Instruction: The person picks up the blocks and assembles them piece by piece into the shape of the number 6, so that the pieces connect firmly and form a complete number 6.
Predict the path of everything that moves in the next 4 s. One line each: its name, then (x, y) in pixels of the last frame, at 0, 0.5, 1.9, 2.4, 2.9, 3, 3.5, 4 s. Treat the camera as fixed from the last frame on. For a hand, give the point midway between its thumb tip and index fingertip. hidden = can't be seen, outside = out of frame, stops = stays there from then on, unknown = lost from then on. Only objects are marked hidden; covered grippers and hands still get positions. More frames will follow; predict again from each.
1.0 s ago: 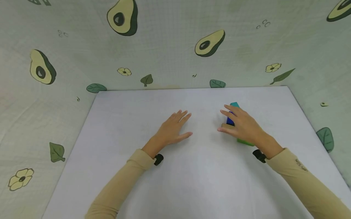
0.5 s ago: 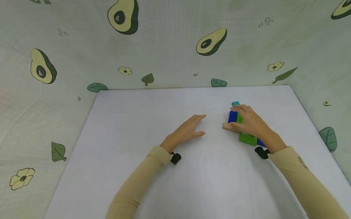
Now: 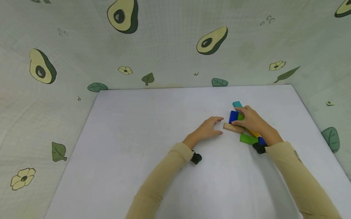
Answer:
blue rectangular block: (234, 117) (234, 117) (229, 113) (215, 112) (201, 108) (199, 107) (195, 106) (192, 104)
plain wooden block: (234, 128) (233, 128) (211, 124) (192, 117) (183, 114) stops
left hand: (225, 126) (229, 126) (206, 125) (187, 120) (179, 119) stops
right hand: (237, 116) (237, 116) (232, 115) (218, 113) (204, 108) (202, 107) (200, 103) (198, 103)

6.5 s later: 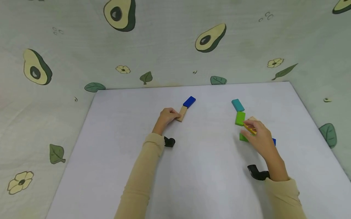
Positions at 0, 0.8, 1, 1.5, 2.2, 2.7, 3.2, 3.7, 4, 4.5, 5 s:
green rectangular block: (244, 137) (249, 138) (249, 138) (248, 139) (228, 136) (209, 137) (197, 136) (188, 132) (183, 130) (180, 128) (180, 128)
right hand: (246, 127) (252, 139) (251, 138) (249, 140) (229, 136) (209, 136) (196, 134) (187, 130) (184, 128) (181, 125) (181, 125)

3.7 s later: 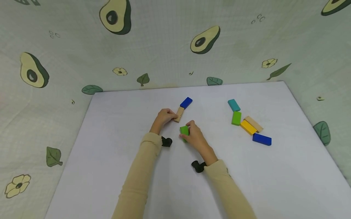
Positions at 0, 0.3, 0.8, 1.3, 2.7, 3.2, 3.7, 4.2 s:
green rectangular block: (185, 133) (180, 131) (177, 129) stops
left hand: (177, 117) (176, 117) (176, 116) (177, 116) (174, 119) (173, 127) stops
right hand: (184, 131) (181, 128) (178, 126) (178, 126) (202, 127) (239, 130) (263, 139) (265, 140)

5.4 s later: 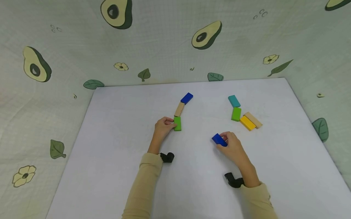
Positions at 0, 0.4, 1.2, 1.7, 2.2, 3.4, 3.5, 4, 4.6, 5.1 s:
blue rectangular block: (220, 141) (201, 142) (183, 136) stops
yellow rectangular block: (248, 123) (248, 123) (248, 123) (248, 123) (248, 123) (247, 123) (248, 123) (229, 131) (200, 146) (197, 144)
left hand: (175, 123) (175, 124) (175, 123) (175, 123) (175, 123) (177, 137) stops
right hand: (222, 141) (202, 143) (183, 137) (182, 137) (182, 136) (250, 125) (252, 126) (236, 134) (204, 148) (200, 146)

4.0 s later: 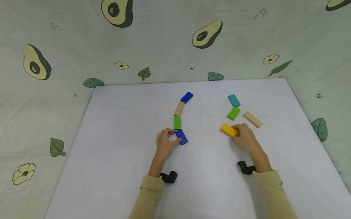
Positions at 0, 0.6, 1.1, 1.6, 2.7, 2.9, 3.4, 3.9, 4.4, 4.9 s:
yellow rectangular block: (229, 130) (200, 145) (197, 143) stops
plain wooden block: (253, 119) (253, 119) (253, 119) (253, 119) (245, 126) (233, 131) (212, 132) (208, 130) stops
left hand: (178, 137) (178, 136) (178, 137) (178, 136) (178, 137) (178, 137) (178, 137) (178, 137) (178, 136) (173, 122)
right hand: (235, 134) (203, 147) (199, 145) (203, 140) (250, 125) (236, 128) (214, 128) (211, 127) (225, 117) (234, 114)

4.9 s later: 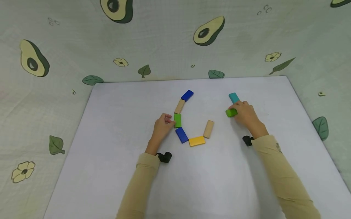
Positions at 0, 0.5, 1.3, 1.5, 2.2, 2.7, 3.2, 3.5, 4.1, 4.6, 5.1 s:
green rectangular block: (233, 113) (207, 114) (205, 114) stops
teal rectangular block: (234, 98) (234, 98) (234, 98) (234, 98) (234, 99) (192, 109) (189, 113) stops
right hand: (235, 112) (210, 113) (207, 112) (206, 112) (239, 101) (195, 109) (191, 113) (190, 113) (204, 111) stops

